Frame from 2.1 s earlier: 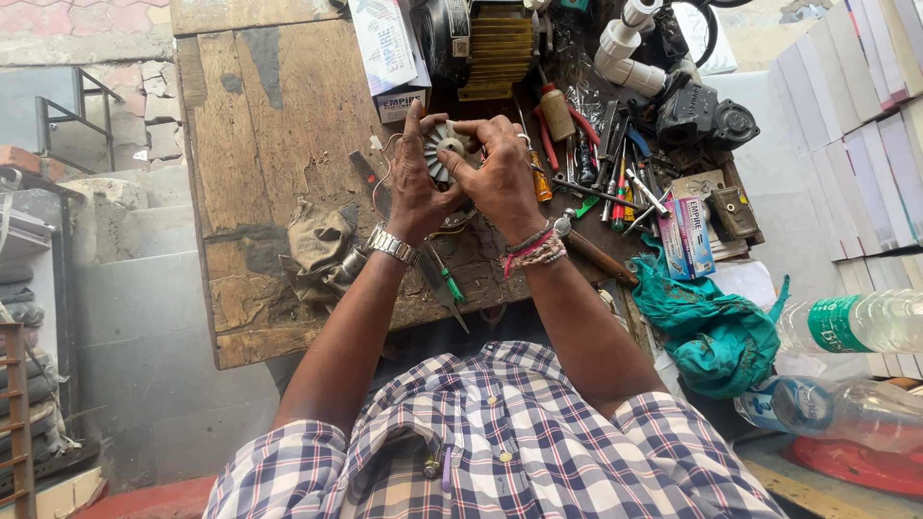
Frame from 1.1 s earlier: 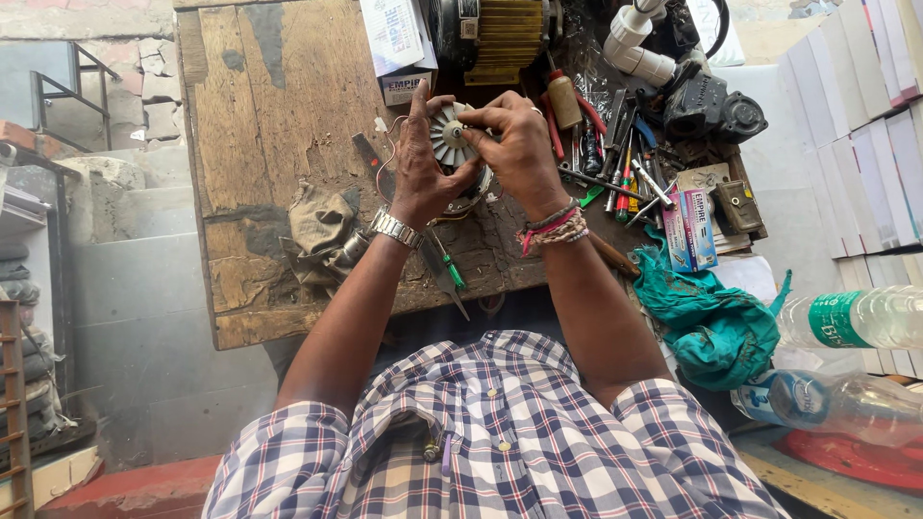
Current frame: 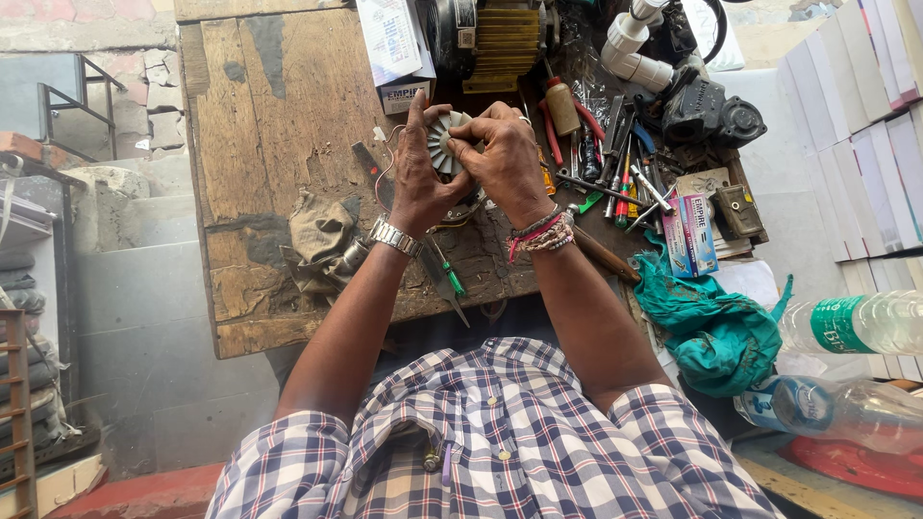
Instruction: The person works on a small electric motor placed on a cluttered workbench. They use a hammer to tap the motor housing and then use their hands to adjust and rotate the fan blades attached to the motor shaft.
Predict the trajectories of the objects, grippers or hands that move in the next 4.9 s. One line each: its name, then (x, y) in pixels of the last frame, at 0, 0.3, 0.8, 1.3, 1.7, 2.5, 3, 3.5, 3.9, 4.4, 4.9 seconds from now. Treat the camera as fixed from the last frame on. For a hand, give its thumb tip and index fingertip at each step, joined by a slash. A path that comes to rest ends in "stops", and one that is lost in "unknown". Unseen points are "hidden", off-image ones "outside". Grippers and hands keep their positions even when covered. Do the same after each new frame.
left hand: (477, 167)/(416, 91) (475, 168)/(417, 92) (477, 169)/(418, 92) (474, 166)/(417, 91) (474, 165)/(416, 90) (471, 163)/(416, 91) (479, 169)/(418, 93) (478, 167)/(445, 102) (484, 164)/(451, 131) (480, 160)/(435, 102) (456, 142)/(456, 125)
right hand: (447, 145)/(454, 134) (445, 145)/(459, 137) (437, 145)/(461, 140) (452, 150)/(453, 121) (446, 144)/(455, 134) (446, 140)/(454, 130) (493, 129)/(495, 120) (536, 231)/(522, 217) (563, 240)/(563, 226) (554, 239)/(554, 224) (547, 236)/(551, 217)

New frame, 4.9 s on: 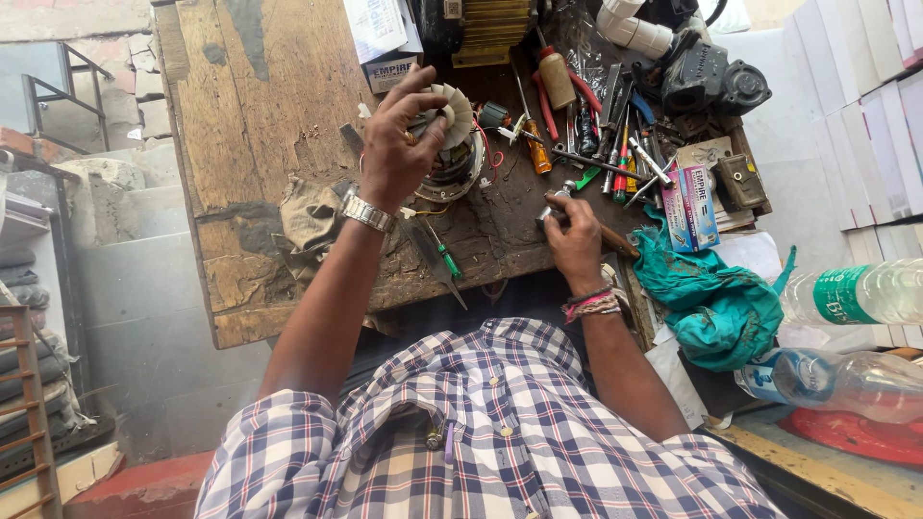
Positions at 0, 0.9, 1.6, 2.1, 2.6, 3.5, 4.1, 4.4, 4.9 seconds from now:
silver T-handle socket wrench: (649, 161) (649, 161) (649, 161) (649, 161) (649, 161) (649, 161) (643, 152) (645, 154) (576, 111)
left hand: (444, 120)/(444, 103) (448, 114)/(444, 101) (444, 118)/(440, 111) (440, 119)/(445, 111) (440, 117)/(445, 106) (440, 117)/(448, 105) (468, 143)/(423, 54) (479, 137)/(427, 68) (444, 119)/(447, 107)
right hand: (543, 215)/(547, 195) (444, 157)/(465, 94) (439, 158)/(465, 94) (438, 159)/(465, 93) (439, 157)/(465, 92) (436, 155)/(469, 90) (646, 169)/(640, 160) (657, 176)/(647, 167) (594, 126)/(594, 115)

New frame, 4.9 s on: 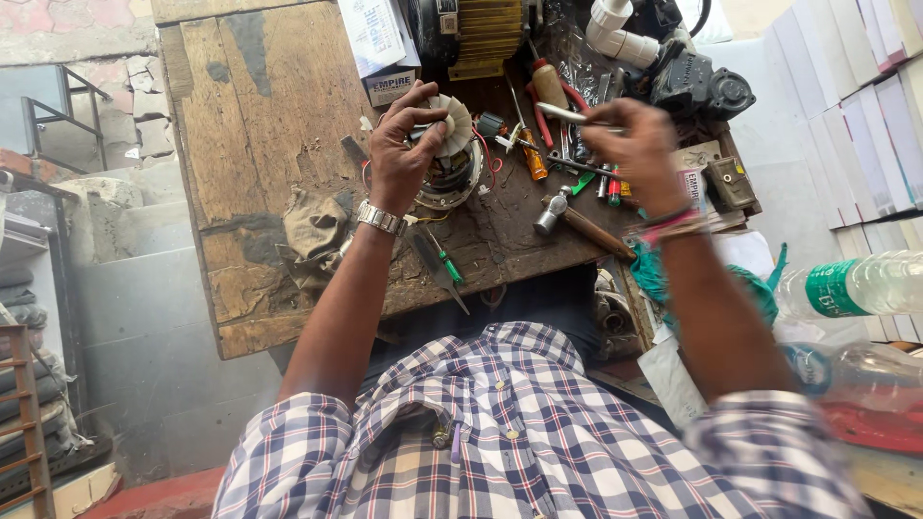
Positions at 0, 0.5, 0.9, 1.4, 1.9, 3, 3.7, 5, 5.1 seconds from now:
silver T-handle socket wrench: (570, 117) (471, 106) (470, 106) (470, 103) (468, 103) (530, 183) (507, 196) stops
left hand: (443, 128)/(446, 116) (444, 132)/(437, 105) (445, 130)/(443, 119) (441, 131)/(442, 117) (444, 130)/(443, 111) (463, 159)/(436, 90) (468, 150)/(414, 66) stops
right hand: (588, 131)/(587, 121) (458, 126)/(460, 112) (458, 127)/(458, 114) (456, 129)/(457, 115) (456, 127)/(455, 112) (524, 215)/(524, 183) (443, 118)/(440, 113) (440, 130)/(437, 118) (438, 132)/(441, 120)

